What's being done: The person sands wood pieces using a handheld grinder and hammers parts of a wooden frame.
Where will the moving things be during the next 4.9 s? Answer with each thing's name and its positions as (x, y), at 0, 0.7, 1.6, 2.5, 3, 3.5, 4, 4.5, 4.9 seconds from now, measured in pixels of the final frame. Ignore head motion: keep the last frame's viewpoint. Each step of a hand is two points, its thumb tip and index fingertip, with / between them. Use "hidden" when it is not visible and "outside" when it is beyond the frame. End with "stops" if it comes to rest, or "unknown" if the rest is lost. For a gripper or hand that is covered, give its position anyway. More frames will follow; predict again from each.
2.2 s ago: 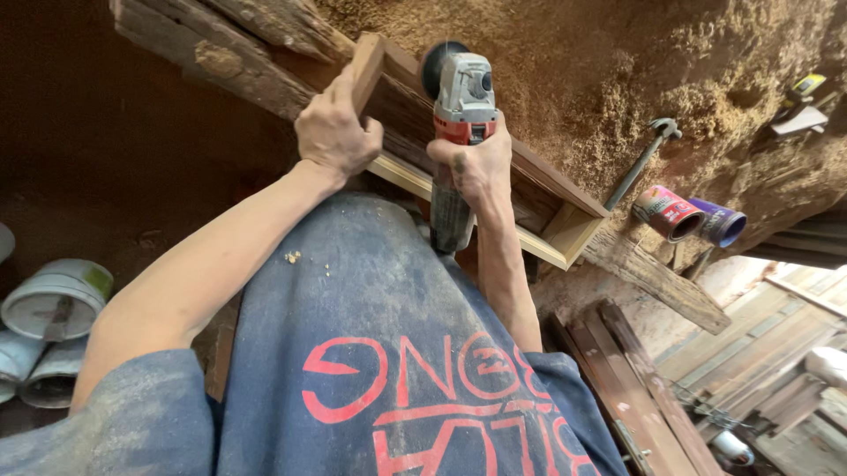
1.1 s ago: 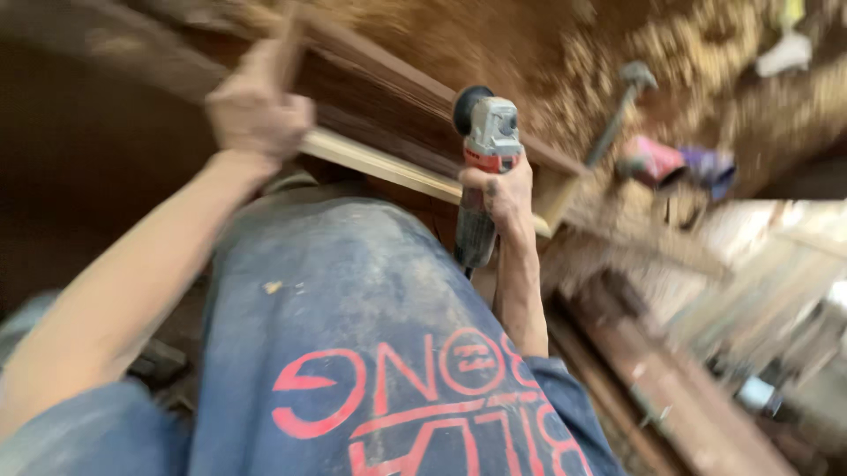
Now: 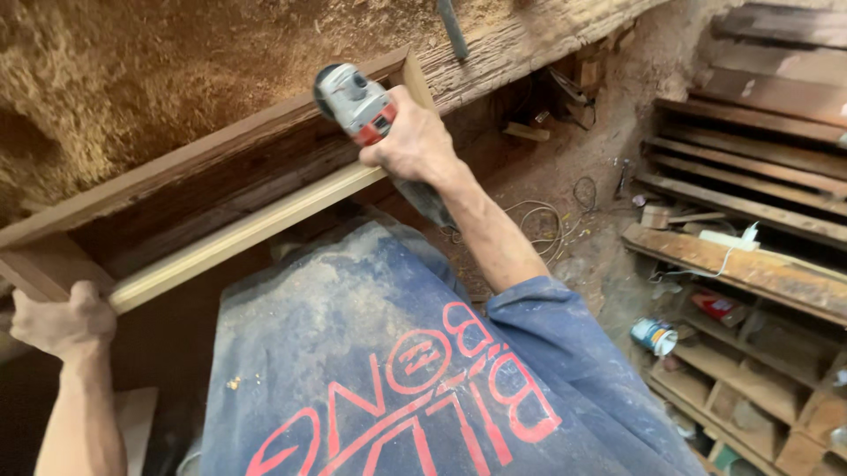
red and grey angle grinder: (375, 130) (437, 107) (424, 101) (444, 106) (463, 93) (307, 124) (96, 201) (25, 215) (53, 218)
rectangular wooden frame: (225, 178) (229, 186) (210, 182) (228, 185) (229, 182) (231, 161) (180, 194) (153, 188) (162, 183)
left hand: (76, 304)/(56, 289) (74, 297)/(58, 287) (61, 294)/(44, 282) (68, 300)/(54, 291) (75, 291)/(64, 281) (86, 248)/(71, 235) (60, 248)/(36, 226) (73, 242)/(34, 224) (75, 246)/(28, 224)
right hand: (368, 159)/(387, 105) (421, 131)/(444, 89) (404, 129)/(431, 81) (427, 133)/(447, 93) (443, 111)/(454, 77) (289, 151)/(306, 107) (90, 236)/(94, 176) (27, 250)/(25, 198) (54, 254)/(50, 197)

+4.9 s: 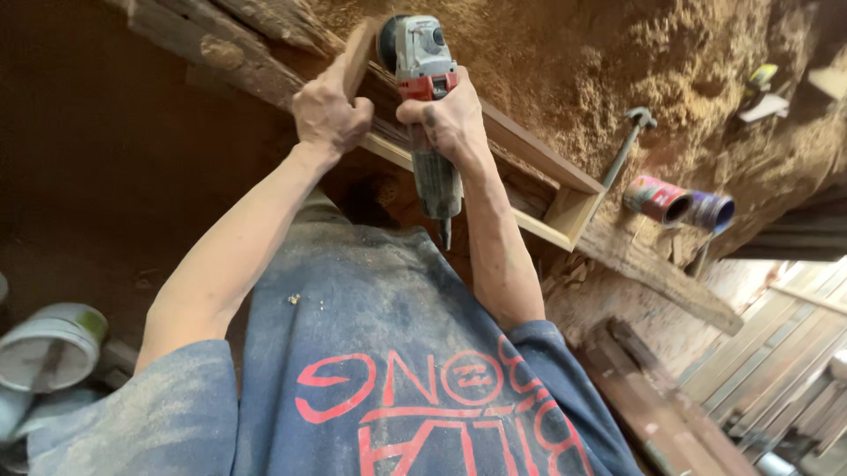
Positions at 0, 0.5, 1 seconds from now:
red and grey angle grinder: (427, 95) (548, 198) (515, 277)
rectangular wooden frame: (470, 139) (444, 139) (418, 133)
left hand: (352, 95)/(340, 46) (314, 89)/(313, 49) (298, 82)/(286, 45)
right hand: (403, 114)/(432, 79) (535, 207)/(552, 190) (505, 287)/(526, 264)

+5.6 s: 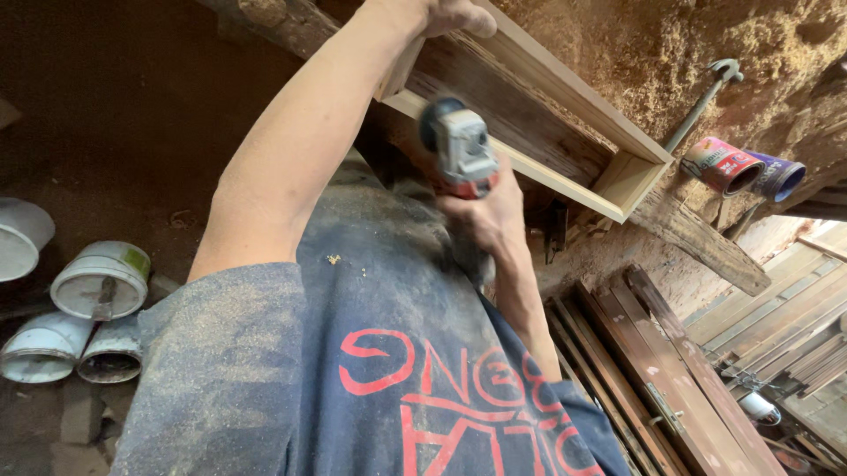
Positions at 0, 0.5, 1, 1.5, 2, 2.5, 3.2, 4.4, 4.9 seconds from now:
red and grey angle grinder: (467, 182) (449, 172) (569, 238) (664, 294) (732, 227) (673, 282) (686, 211) (647, 138) (542, 70)
rectangular wooden frame: (516, 112) (521, 120) (519, 114) (549, 130) (526, 101) (537, 93) (504, 107) (539, 116) (530, 132)
left hand: (490, 35)/(472, 12) (486, 40)/(463, 11) (487, 51)/(490, 31) (626, 99)/(609, 111) (586, 95)/(599, 79) (597, 89)/(606, 90) (479, 110)/(411, 108) (525, 133)/(464, 110) (529, 128)/(465, 112)
right hand: (442, 203)/(476, 153) (425, 200)/(464, 138) (552, 255)/(578, 223) (651, 305)/(670, 269) (716, 246)/(742, 212) (666, 297)/(685, 256) (677, 226)/(698, 191) (621, 151)/(631, 121) (517, 95)/(526, 50)

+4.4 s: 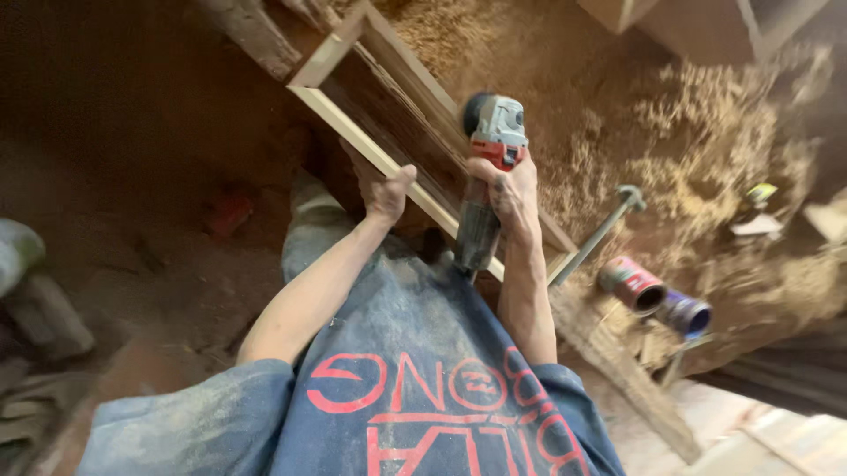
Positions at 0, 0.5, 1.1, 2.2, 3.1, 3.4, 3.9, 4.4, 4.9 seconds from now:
red and grey angle grinder: (495, 159) (395, 60) (370, 106) (377, 107) (423, 86) (409, 54) (396, 61) (478, 152) (588, 286)
rectangular wooden frame: (430, 156) (420, 166) (425, 148) (406, 140) (417, 137) (431, 145) (427, 136) (435, 149) (421, 158)
left hand: (416, 167)/(366, 137) (419, 162)/(366, 139) (424, 165)/(386, 128) (415, 154)/(356, 114) (415, 166)/(408, 154) (420, 158)/(426, 154) (410, 148)/(419, 144) (403, 168)/(395, 150) (364, 152)/(379, 156)
right hand: (472, 163)/(485, 145) (372, 74)/(386, 46) (345, 126)/(371, 90) (353, 127)/(377, 82) (394, 94)/(426, 68) (377, 58)/(416, 40) (368, 70)/(408, 54) (455, 155)/(488, 141) (574, 290)/(593, 277)

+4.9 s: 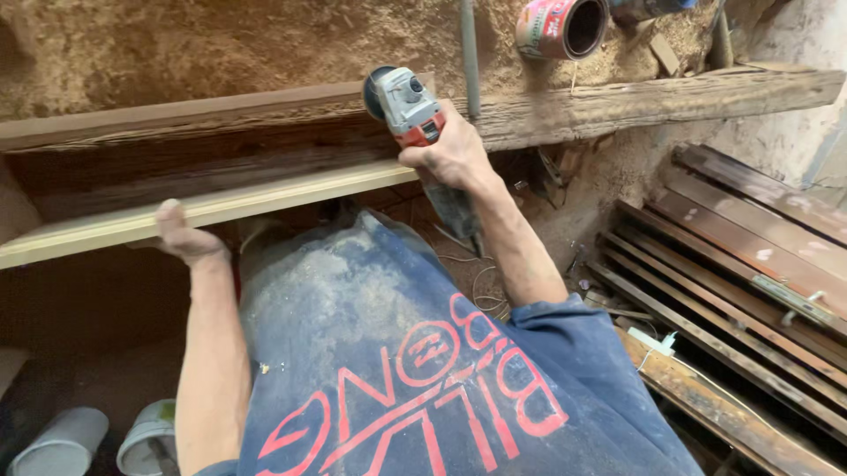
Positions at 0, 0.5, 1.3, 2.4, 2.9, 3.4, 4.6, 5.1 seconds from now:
red and grey angle grinder: (422, 135) (509, 136) (510, 93) (432, 116) (474, 109) (483, 163) (352, 182) (102, 200)
rectangular wooden frame: (212, 165) (222, 152) (254, 139) (203, 127) (192, 128) (187, 112) hidden hidden
left hand: (155, 224)/(180, 206) (170, 198)/(174, 199) (174, 182)/(172, 188) (158, 176)/(158, 180) (142, 175)/(146, 174) (137, 160)/(130, 158) unknown
right hand: (405, 160)/(427, 114) (498, 157)/(500, 124) (504, 121)/(507, 84) (420, 137)/(440, 89) (459, 126)/(478, 95) (469, 176)/(482, 144) (327, 199)/(346, 164) (79, 237)/(104, 159)

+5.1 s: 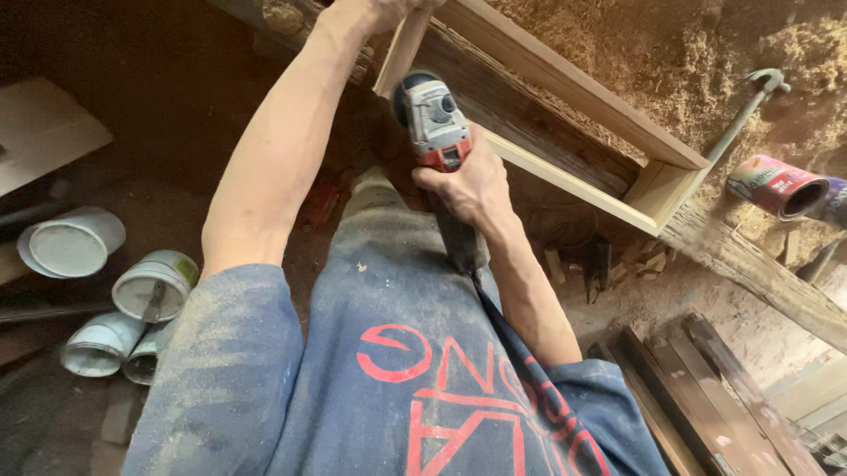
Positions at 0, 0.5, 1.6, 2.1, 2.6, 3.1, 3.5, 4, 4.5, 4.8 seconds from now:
red and grey angle grinder: (443, 156) (502, 194) (596, 328) (589, 329) (594, 330) (626, 319) (642, 307) (600, 244) (582, 221) (598, 204)
rectangular wooden frame: hidden (532, 112) (557, 160) (569, 141) (545, 75) (514, 150) (588, 201) (545, 201) (545, 201) (558, 160)
right hand: (419, 176)/(459, 124) (480, 209)/(514, 174) (622, 343)/(597, 311) (611, 337)/(589, 312) (614, 337)/(596, 313) (658, 335)/(631, 300) (684, 317)/(649, 278) (630, 242)/(608, 219) (561, 229)/(580, 201) (575, 215)/(593, 185)

